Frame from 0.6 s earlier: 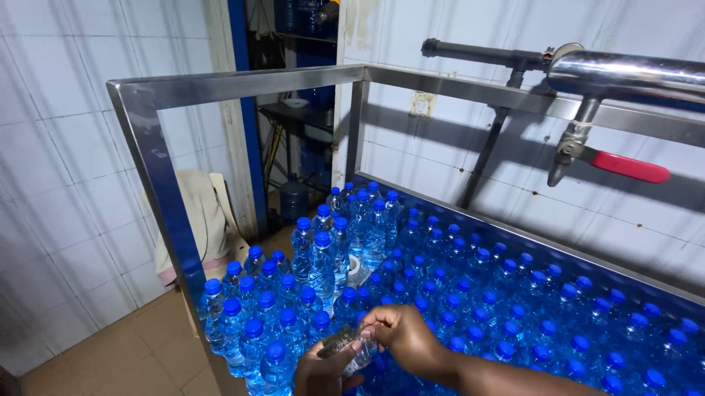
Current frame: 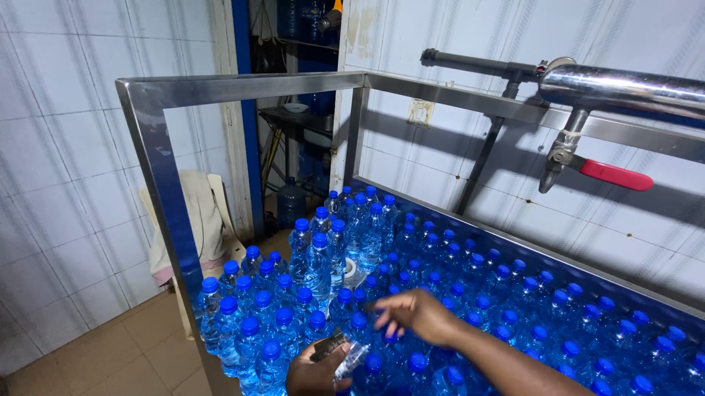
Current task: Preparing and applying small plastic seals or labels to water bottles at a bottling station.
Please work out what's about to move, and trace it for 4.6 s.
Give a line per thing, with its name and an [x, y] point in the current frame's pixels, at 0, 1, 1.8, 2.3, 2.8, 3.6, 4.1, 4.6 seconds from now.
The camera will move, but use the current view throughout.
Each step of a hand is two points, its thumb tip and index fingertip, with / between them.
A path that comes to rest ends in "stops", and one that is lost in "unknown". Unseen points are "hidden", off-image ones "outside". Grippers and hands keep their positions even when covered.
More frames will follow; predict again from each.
bunch of clear plastic seals: [339, 352] [333, 353] [341, 359] [339, 361] [336, 362] [369, 372] outside outside
right hand: [389, 310]/[370, 304] [397, 325]/[380, 302] [420, 291]/[417, 292] [416, 295]/[412, 302] [413, 308]/[407, 294] outside/[392, 379] outside outside

